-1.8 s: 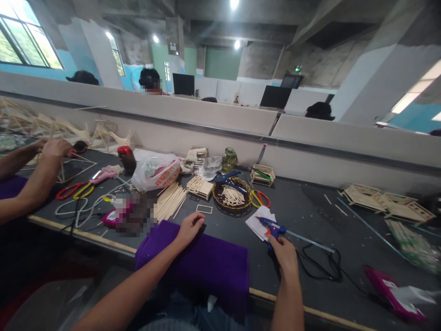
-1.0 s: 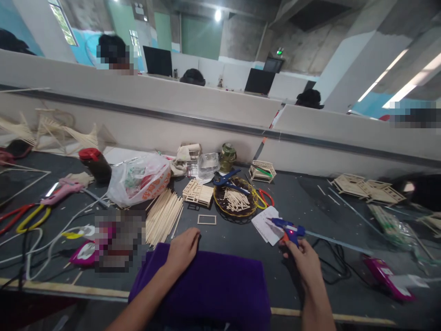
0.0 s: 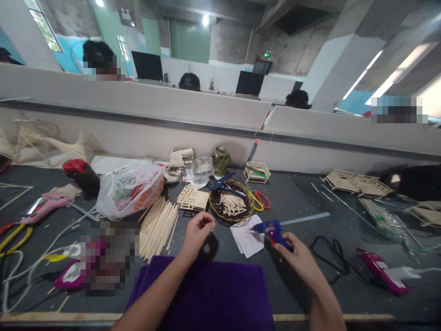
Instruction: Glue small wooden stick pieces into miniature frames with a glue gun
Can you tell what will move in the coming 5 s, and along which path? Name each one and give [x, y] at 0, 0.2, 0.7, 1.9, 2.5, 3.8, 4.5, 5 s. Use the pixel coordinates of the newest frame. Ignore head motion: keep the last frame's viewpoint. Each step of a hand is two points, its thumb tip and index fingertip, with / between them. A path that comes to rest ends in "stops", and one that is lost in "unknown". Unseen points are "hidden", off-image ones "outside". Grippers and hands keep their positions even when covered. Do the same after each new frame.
blue hot glue gun: [273, 231] [273, 226] [236, 189] [224, 198] stops
left hand: [215, 223]/[214, 224] [217, 204]/[215, 202] [206, 192]/[206, 190] stops
right hand: [278, 243]/[280, 242] [275, 238]/[277, 235] [233, 198]/[229, 199] [217, 209]/[221, 212] [216, 209]/[221, 214] [220, 209]/[223, 212] stops

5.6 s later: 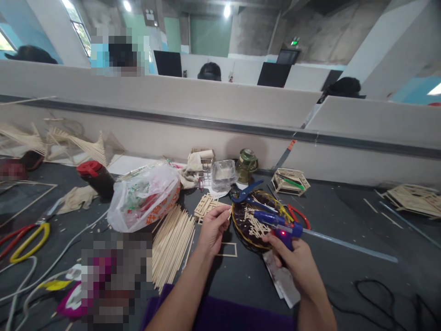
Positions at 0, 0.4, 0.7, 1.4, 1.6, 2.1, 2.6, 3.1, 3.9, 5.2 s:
blue hot glue gun: [280, 228] [292, 233] [292, 236] [300, 238] [314, 260] [312, 266] [311, 273] stops
small wooden stick piece: [229, 210] [231, 210] [233, 212] [235, 212] [234, 210] [235, 210] [233, 211] [236, 214] stops
left hand: [231, 212]/[229, 208] [233, 214]/[232, 210] [235, 216]/[235, 211] [236, 216]/[235, 211] [235, 216]/[235, 211] [236, 216]/[235, 211] [235, 216]/[233, 210] [237, 217]/[236, 212] stops
right hand: [269, 237]/[267, 241] [285, 236]/[287, 248] [292, 233]/[288, 250] [301, 242]/[296, 254] [314, 262]/[310, 274] [282, 238]/[279, 241] [248, 222]/[249, 225] [244, 217]/[242, 220] stops

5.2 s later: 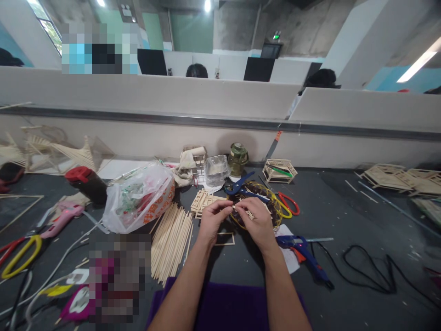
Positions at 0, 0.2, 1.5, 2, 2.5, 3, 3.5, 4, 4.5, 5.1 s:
blue hot glue gun: [298, 246] [298, 246] [297, 246] [309, 241] [270, 236] [264, 237] stops
small wooden stick piece: [232, 205] [232, 206] [233, 205] [234, 215] [227, 221] stops
left hand: [234, 209]/[232, 204] [235, 209]/[234, 206] [234, 208]/[233, 205] [236, 218]/[235, 215] [227, 224]/[227, 222] stops
right hand: [238, 208]/[236, 209] [238, 208]/[236, 209] [298, 252]/[304, 260] [301, 249]/[301, 241] [261, 243]/[257, 239] [258, 246]/[257, 246] [259, 247]/[259, 250] [258, 248]/[259, 248] [259, 248]/[258, 244] [258, 248]/[257, 243]

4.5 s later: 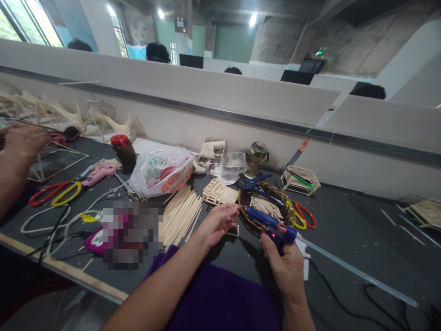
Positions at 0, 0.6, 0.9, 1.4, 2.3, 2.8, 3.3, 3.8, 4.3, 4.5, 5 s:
blue hot glue gun: [274, 228] [273, 228] [273, 229] [300, 240] hidden hidden [306, 262] stops
right hand: [264, 236]/[263, 235] [263, 236]/[263, 235] [263, 236]/[263, 234] [289, 249]/[286, 250] [265, 221]/[261, 223] [255, 216]/[253, 219] [250, 211]/[249, 212] stops

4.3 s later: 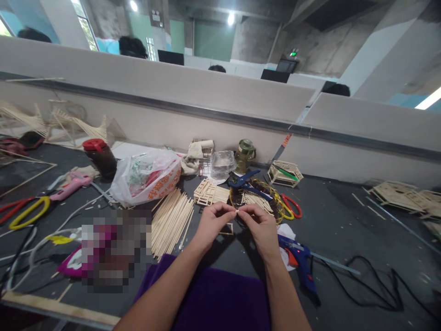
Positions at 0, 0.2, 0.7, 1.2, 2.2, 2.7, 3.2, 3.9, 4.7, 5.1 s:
small wooden stick piece: [235, 211] [235, 211] [235, 210] [229, 206] stops
left hand: [237, 214]/[237, 213] [238, 214]/[237, 213] [238, 213]/[236, 212] [230, 208]/[228, 208] [225, 205]/[224, 205] stops
right hand: [240, 212]/[240, 212] [241, 212]/[239, 212] [243, 212]/[241, 210] [257, 211]/[254, 209] [255, 212]/[251, 215] [258, 215]/[256, 219] [256, 214]/[256, 217] [251, 204]/[250, 206] [255, 214]/[256, 218] [238, 208]/[235, 209]

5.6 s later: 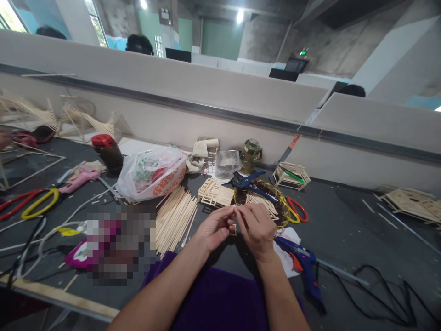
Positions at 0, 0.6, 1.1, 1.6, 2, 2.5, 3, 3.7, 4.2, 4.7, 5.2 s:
left hand: [234, 209]/[233, 211] [236, 209]/[234, 209] [239, 211]/[237, 210] [239, 211]/[237, 210] [240, 212]/[238, 210] [240, 210]/[238, 211] [241, 211]/[240, 211] stops

